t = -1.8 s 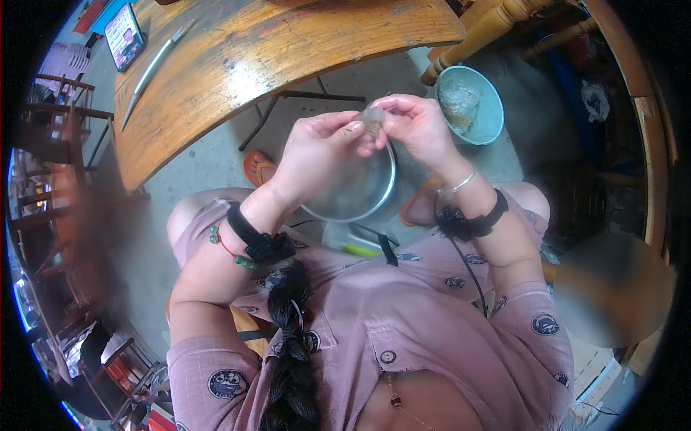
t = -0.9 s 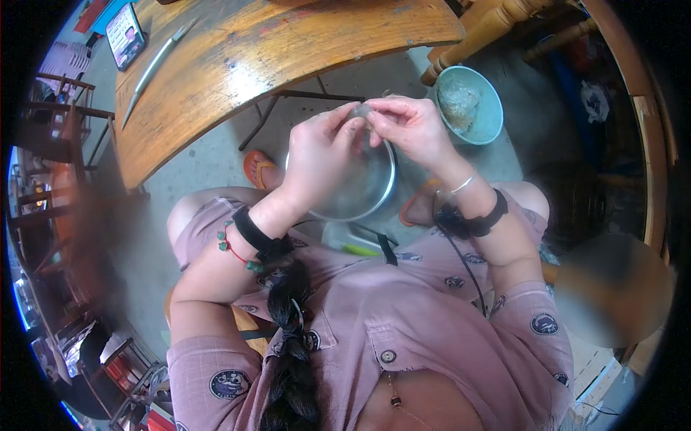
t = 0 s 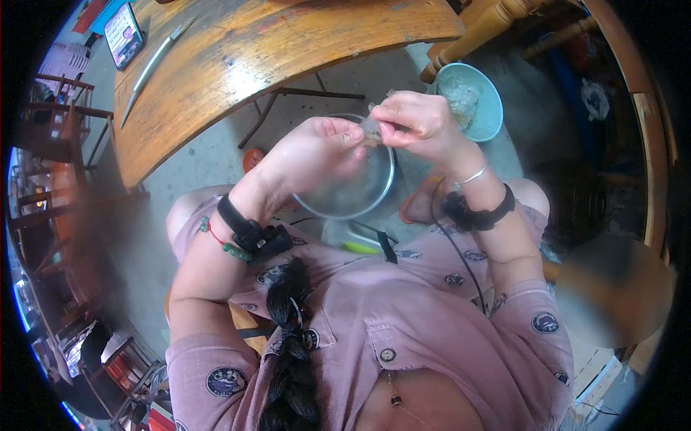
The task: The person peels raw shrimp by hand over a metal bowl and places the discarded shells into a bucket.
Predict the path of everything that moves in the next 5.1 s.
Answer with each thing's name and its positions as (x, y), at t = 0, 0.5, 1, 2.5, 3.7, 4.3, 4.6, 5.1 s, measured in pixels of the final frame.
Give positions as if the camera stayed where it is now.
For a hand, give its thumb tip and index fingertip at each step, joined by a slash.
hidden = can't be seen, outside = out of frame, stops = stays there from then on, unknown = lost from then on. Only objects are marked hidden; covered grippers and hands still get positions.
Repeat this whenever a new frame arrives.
raw grey shrimp: (370, 130) (368, 148) hidden hidden (333, 114) (343, 126) (351, 130) (353, 138)
left hand: (361, 129)/(365, 145) (363, 163)/(361, 171) (350, 153)/(363, 135) (364, 146)/(375, 133) (332, 117)/(332, 101) (337, 122)/(339, 112) (341, 127)/(345, 122) (347, 137)/(352, 148)
right hand: (385, 122)/(378, 111) (386, 147)/(374, 140) (380, 140)/(376, 140) (384, 128)/(374, 135) (452, 70)/(461, 78) (409, 88)/(408, 81) (361, 140)/(355, 122) (362, 143)/(354, 121)

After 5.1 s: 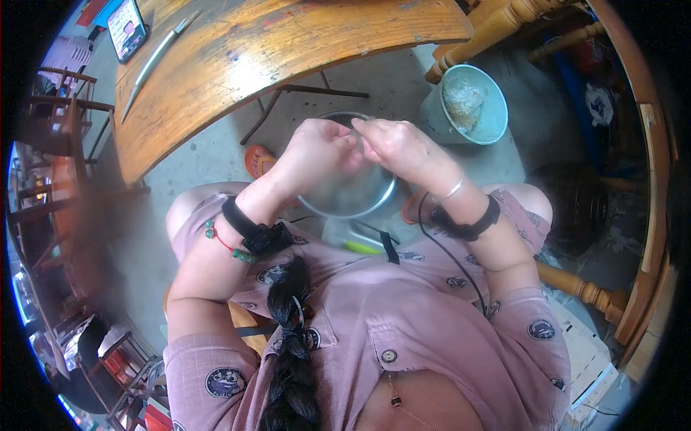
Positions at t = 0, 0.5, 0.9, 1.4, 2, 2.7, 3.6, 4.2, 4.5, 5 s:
left hand: (353, 137)/(358, 148) (354, 136)/(360, 146) (353, 140)/(357, 151) (357, 145)/(359, 155) (357, 143)/(362, 149) (358, 136)/(361, 148) (358, 131)/(362, 141) (355, 122)/(360, 132) (356, 123)/(361, 131) (357, 120)/(366, 125)
right hand: (368, 144)/(360, 121) (369, 139)/(358, 120) (368, 147)/(370, 142) (369, 144)/(365, 140) (366, 141)/(363, 136) (371, 138)/(368, 133) (372, 135)/(365, 125) (377, 132)/(364, 120) (377, 129)/(366, 119) (376, 122)/(367, 121)

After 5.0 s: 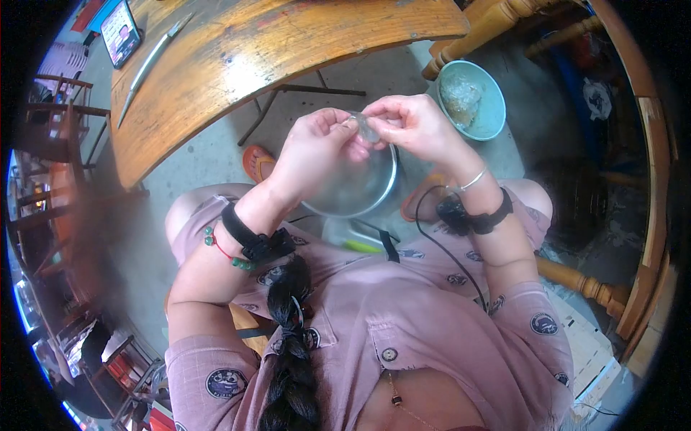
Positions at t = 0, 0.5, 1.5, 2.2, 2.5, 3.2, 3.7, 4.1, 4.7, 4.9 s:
raw grey shrimp: (366, 128) (371, 123) (355, 113) (359, 112) (364, 94) (380, 118) (363, 109) (364, 114) (368, 106) (371, 108)
left hand: (353, 119)/(362, 123) (359, 116)/(365, 111) (357, 118)/(355, 121) (353, 115)/(363, 121) (344, 106)/(357, 103) (360, 117)/(369, 112) (342, 102)/(356, 107) (349, 107)/(363, 120) (355, 112)/(366, 125) (355, 113)/(367, 127)
right hand: (372, 121)/(363, 119) (375, 109)/(365, 110) (366, 114)/(362, 112) (372, 109)/(366, 109) (376, 105)/(370, 102) (385, 101)/(386, 89) (364, 123)/(357, 100) (362, 118)/(354, 103) (369, 116)/(354, 104) (370, 119)/(353, 105)

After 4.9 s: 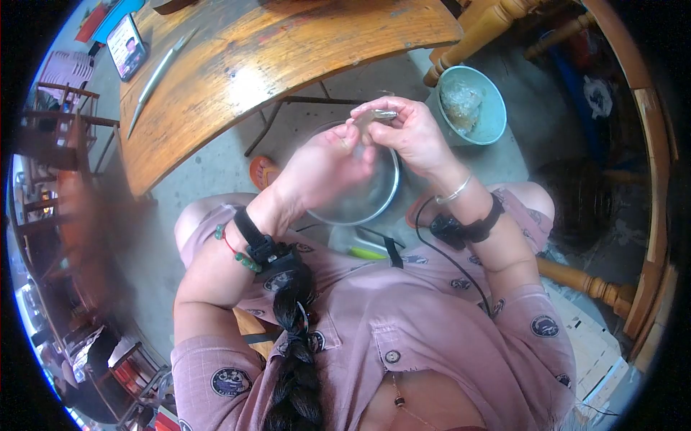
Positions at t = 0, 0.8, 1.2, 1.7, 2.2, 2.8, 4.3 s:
raw grey shrimp: (369, 117) (350, 120) (349, 125) (346, 132) (342, 114) (346, 117) (355, 128)
left hand: (354, 123)/(366, 136) (361, 131)/(371, 140) (358, 138)/(368, 147) (360, 147)/(366, 159) (353, 121)/(355, 130) (353, 124)/(352, 123) (343, 119)/(347, 125)

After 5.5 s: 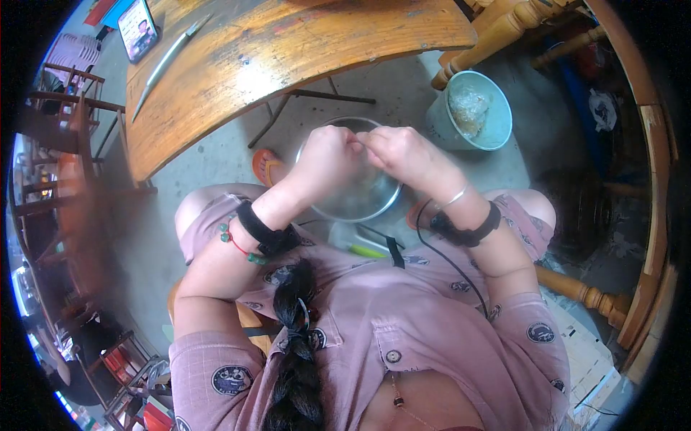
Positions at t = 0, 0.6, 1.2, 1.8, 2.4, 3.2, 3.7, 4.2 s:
raw grey shrimp: (360, 138) (363, 141) (364, 139) (366, 140) (370, 147) (372, 148) (380, 149) (386, 151)
left hand: (353, 141)/(354, 142) (356, 147)/(353, 159) (357, 146)/(353, 158) (360, 142)/(357, 153) (361, 138)/(365, 149) (364, 141)/(368, 154) (368, 138)/(373, 153) (369, 139)/(370, 148)
right hand: (370, 151)/(364, 136) (373, 156)/(370, 148) (369, 153)/(373, 146) (373, 146)/(371, 143) (379, 140)/(370, 131) (383, 142)/(370, 131) (388, 137)/(376, 132) (384, 132)/(377, 136)

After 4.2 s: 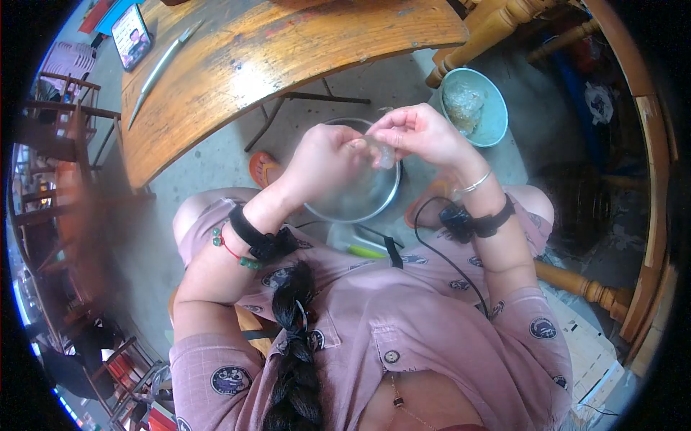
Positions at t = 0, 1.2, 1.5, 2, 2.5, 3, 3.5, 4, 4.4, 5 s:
raw grey shrimp: (380, 151) (368, 116) (371, 113) (374, 114) (377, 110) (375, 112) (373, 108) (373, 111) (375, 115) (389, 126)
left hand: (363, 140)/(364, 149) (351, 122)/(350, 124) (355, 117)/(353, 120) (359, 123)/(359, 135) (359, 120)/(365, 138) (359, 119)/(365, 136) (357, 114)/(364, 134) (355, 114)/(364, 132) (357, 118)/(364, 135) (366, 132)/(371, 153)
right hand: (377, 132)/(370, 137) (365, 121)/(352, 109) (367, 117)/(354, 111) (373, 121)/(366, 126) (374, 116)/(358, 111) (372, 117)/(358, 115) (369, 118)/(356, 117) (368, 119)/(354, 116) (369, 122)/(363, 128) (383, 123)/(372, 107)

